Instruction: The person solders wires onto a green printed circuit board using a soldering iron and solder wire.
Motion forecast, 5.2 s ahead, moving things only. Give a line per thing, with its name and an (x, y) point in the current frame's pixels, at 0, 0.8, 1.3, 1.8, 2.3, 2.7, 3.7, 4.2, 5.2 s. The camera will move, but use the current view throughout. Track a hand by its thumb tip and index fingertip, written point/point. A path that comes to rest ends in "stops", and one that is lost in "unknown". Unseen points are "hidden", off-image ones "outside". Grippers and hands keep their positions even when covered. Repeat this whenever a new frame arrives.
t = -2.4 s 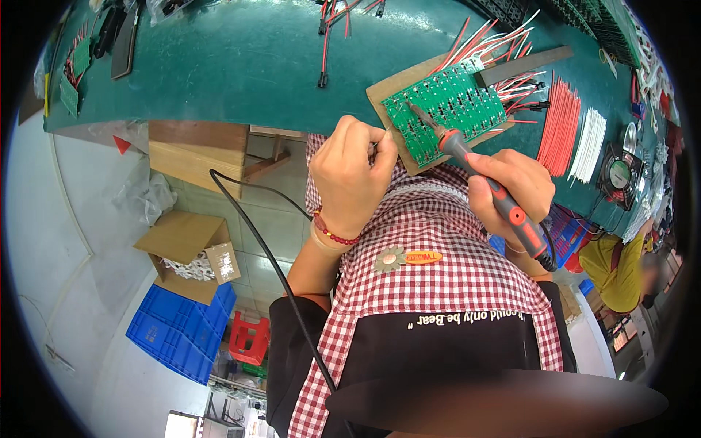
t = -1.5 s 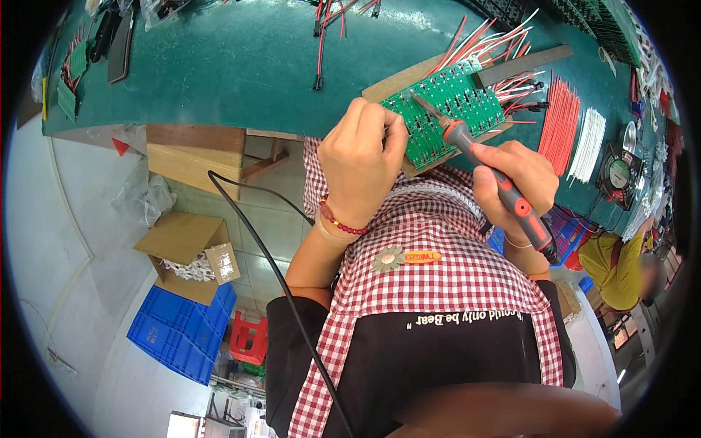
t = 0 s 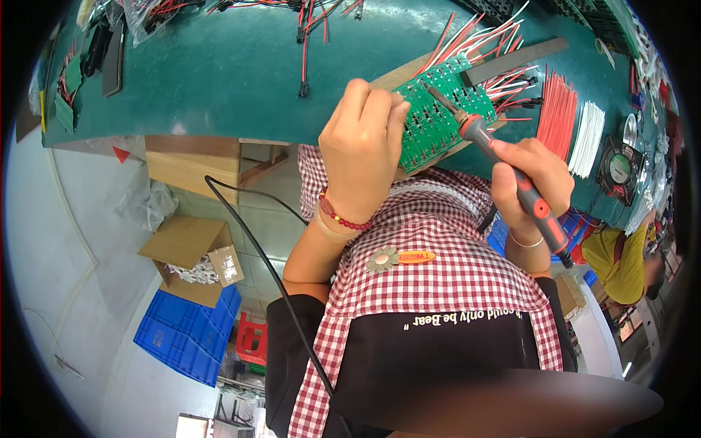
grey and red soldering iron: (501, 157) (499, 157) (511, 165) (512, 154) (516, 157) (540, 151) (525, 152) stops
thin solder wire: (412, 94) (415, 87) (419, 87) (423, 86) hidden hidden (419, 96) (422, 98) (432, 86)
left hand: (401, 107)/(394, 108) (409, 96)/(404, 98) (410, 108)/(406, 104) (413, 96)/(411, 94) (420, 97)/(418, 83) (426, 111)/(414, 83) (395, 110)/(390, 118) (401, 112)/(395, 119) (410, 97)/(406, 103)
right hand: (493, 165)/(497, 144) (492, 160)/(494, 138) (504, 168)/(507, 146) (504, 153)/(508, 135) (507, 158)/(509, 138) (515, 168)/(530, 142) (520, 164)/(517, 134) (516, 168)/(512, 141) (514, 164)/(514, 139)

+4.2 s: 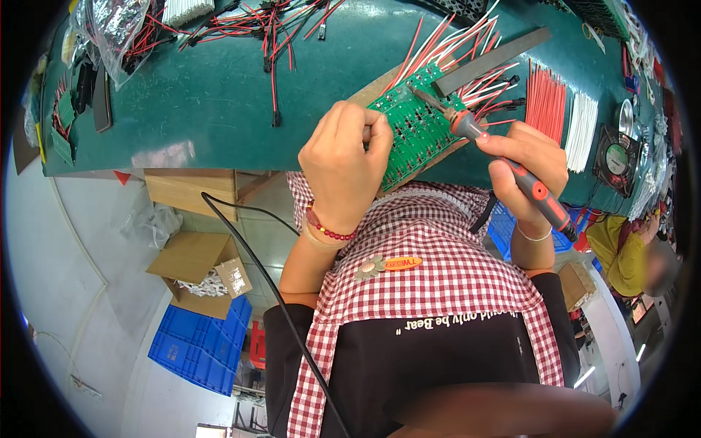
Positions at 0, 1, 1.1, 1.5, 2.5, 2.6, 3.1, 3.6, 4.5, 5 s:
grey and red soldering iron: (499, 153) (498, 151) (497, 151) (500, 157) (535, 66) (535, 65) (535, 55) (521, 40) (526, 37) (531, 40)
thin solder wire: (394, 104) (403, 91) (403, 91) (410, 93) (416, 94) (417, 93) (421, 100) (420, 101) hidden hidden
left hand: (375, 121)/(368, 129) (383, 104)/(379, 112) (384, 104)/(379, 112) (391, 106)/(388, 111) (393, 107)/(390, 111) (394, 107)/(391, 111) (398, 113)/(394, 119) (407, 116)/(400, 117) (412, 97)/(408, 99) (422, 98)/(416, 95)
right hand: (494, 166)/(486, 140) (492, 162)/(487, 138) (492, 162)/(488, 138) (495, 168)/(487, 143) (536, 59)/(527, 60) (534, 59)/(526, 60) (536, 47)/(531, 51) (549, 61)/(536, 53) (567, 57)/(548, 50) (543, 40)/(526, 34)

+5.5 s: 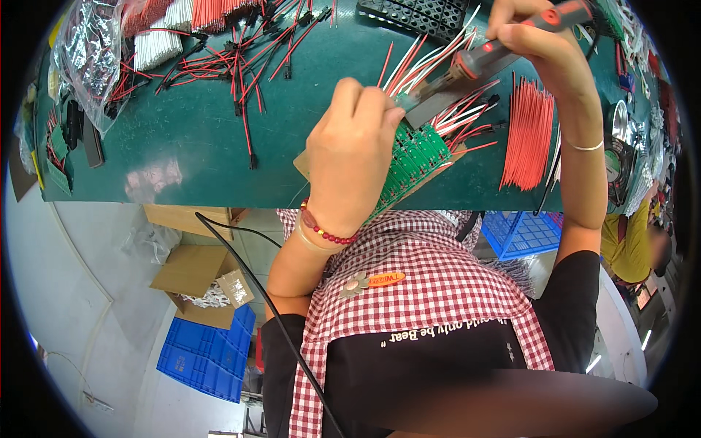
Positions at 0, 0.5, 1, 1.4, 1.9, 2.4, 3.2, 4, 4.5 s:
grey and red soldering iron: (506, 44) (552, 163) (517, 173) (532, 134) (449, 89) (450, 91) (515, 175) (501, 191) (508, 184)
thin solder wire: hidden (411, 133) (419, 121) (439, 167) hidden hidden (421, 118) (421, 120) (426, 120)
left hand: (393, 114)/(384, 111) (398, 145)/(387, 146) (404, 129)/(394, 134) (421, 173)/(415, 166) (422, 167)/(416, 162) (423, 162)/(417, 158) (407, 130)/(398, 137) (406, 126)/(399, 134) (414, 129)/(403, 133)
right hand: (523, 40)/(501, 35) (556, 179)/(557, 150) (509, 168)/(514, 154) (502, 146)/(511, 127) (443, 106)/(430, 86) (446, 109)/(433, 89) (509, 179)/(504, 161) (492, 199)/(491, 183) (500, 186)/(497, 171)

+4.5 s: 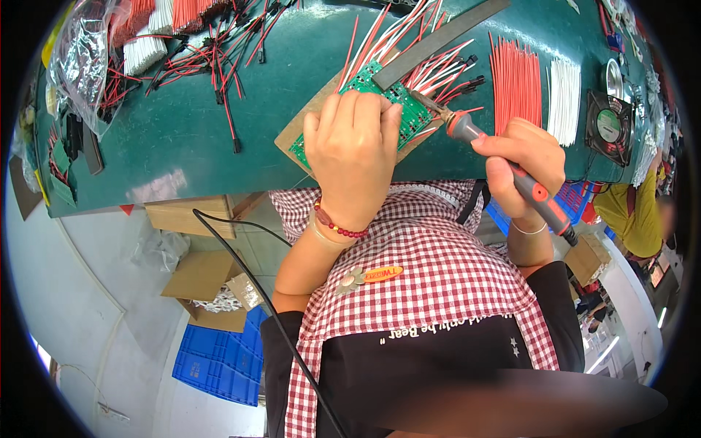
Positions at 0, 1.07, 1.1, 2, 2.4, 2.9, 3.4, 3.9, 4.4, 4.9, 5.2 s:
grey and red soldering iron: (498, 157) (512, 156) (515, 156) (503, 164) (494, 148) (477, 167) (500, 152) (497, 147) (500, 154) stops
thin solder wire: (405, 99) (411, 101) (410, 101) (383, 114) (380, 110) (386, 111) (394, 111) stops
left hand: (394, 110)/(382, 115) (397, 113)/(386, 113) (397, 114)/(384, 114) (366, 130)/(359, 128) (363, 126)/(356, 127) (369, 125)/(363, 126) (377, 127)/(367, 131) (377, 122)/(368, 129) (386, 126)/(375, 129) (380, 120)/(370, 125) (381, 121)/(367, 124)
right hand: (490, 159)/(485, 143) (500, 167)/(492, 146) (504, 167)/(497, 146) (487, 160)/(493, 145) (468, 146)/(472, 131) (458, 162)/(462, 145) (484, 148)/(485, 133) (479, 147)/(479, 131) (483, 155)/(482, 137) stops

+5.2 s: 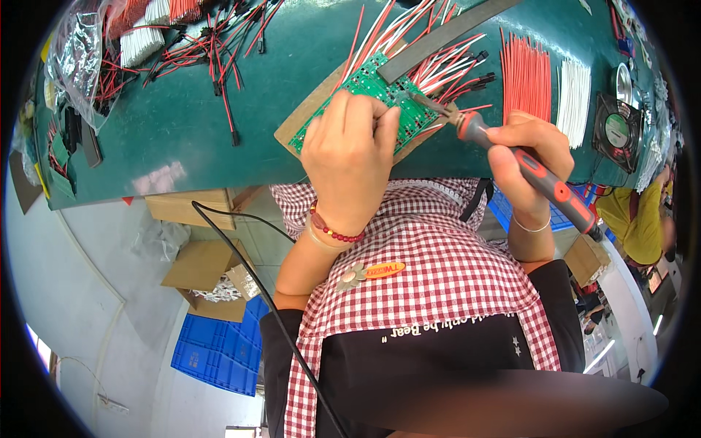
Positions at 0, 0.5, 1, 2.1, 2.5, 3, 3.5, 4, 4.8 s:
grey and red soldering iron: (512, 154) (494, 157) (475, 174) (498, 162) (521, 163) (461, 152) (487, 169) (469, 175) (478, 164)
thin solder wire: (403, 102) (383, 109) (392, 108) (398, 108) (412, 132) (433, 172) (359, 122) (364, 120) (368, 116)
left hand: (389, 114)/(375, 117) (363, 118)/(357, 118) (380, 119)/(371, 119) (391, 119)/(377, 122) (391, 126)/(371, 131) (415, 175)/(406, 170) (335, 143)/(326, 154) (344, 138)/(335, 148) (344, 132)/(338, 144)
right hand: (496, 152)/(497, 136) (475, 156)/(477, 139) (457, 168)/(464, 155) (481, 160)/(483, 144) (496, 168)/(503, 142) (436, 178)/(444, 171) (465, 168)/(458, 146) (447, 170)/(441, 151) (457, 162)/(463, 142)

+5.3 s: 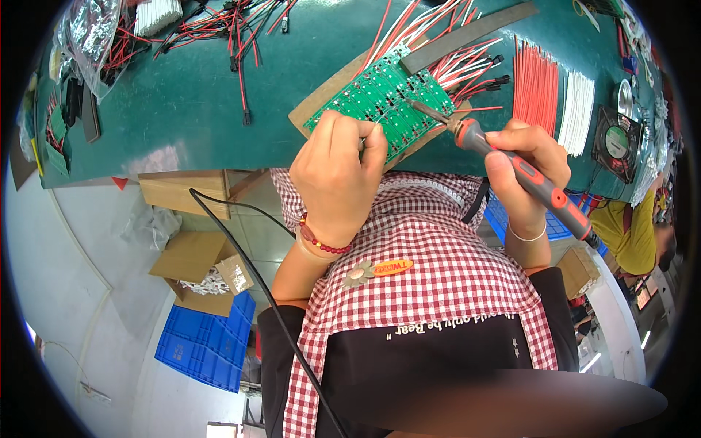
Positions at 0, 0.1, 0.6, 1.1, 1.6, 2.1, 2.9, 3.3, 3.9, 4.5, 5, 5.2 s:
grey and red soldering iron: (507, 161) (505, 158) (501, 156) (515, 165) (487, 166) (480, 174) (494, 176) (486, 173) (496, 179) (469, 179) (461, 187) (456, 190)
thin solder wire: (391, 113) (392, 111) (395, 109) (385, 107) (379, 116) (385, 115) (383, 114) (388, 120) (393, 116) (372, 124) stops
left hand: (365, 126)/(359, 137) (367, 126)/(361, 137) (377, 125)/(369, 133) (370, 130)/(364, 128) (362, 130)/(353, 135) (363, 127)/(357, 132) (363, 131)/(359, 128) (370, 130)/(366, 132) (379, 136)/(375, 130) (355, 139)/(344, 144) (353, 139)/(344, 141) (356, 136)/(348, 138)
right hand: (489, 157)/(495, 140) (486, 153)/(492, 136) (482, 154)/(487, 135) (494, 162)/(499, 145) (466, 163)/(471, 145) (460, 170)/(467, 154) (474, 171)/(482, 155) (468, 171)/(472, 154) (474, 180)/(480, 163) (448, 176)/(456, 161) (440, 179)/(448, 167) (437, 183)/(444, 173)

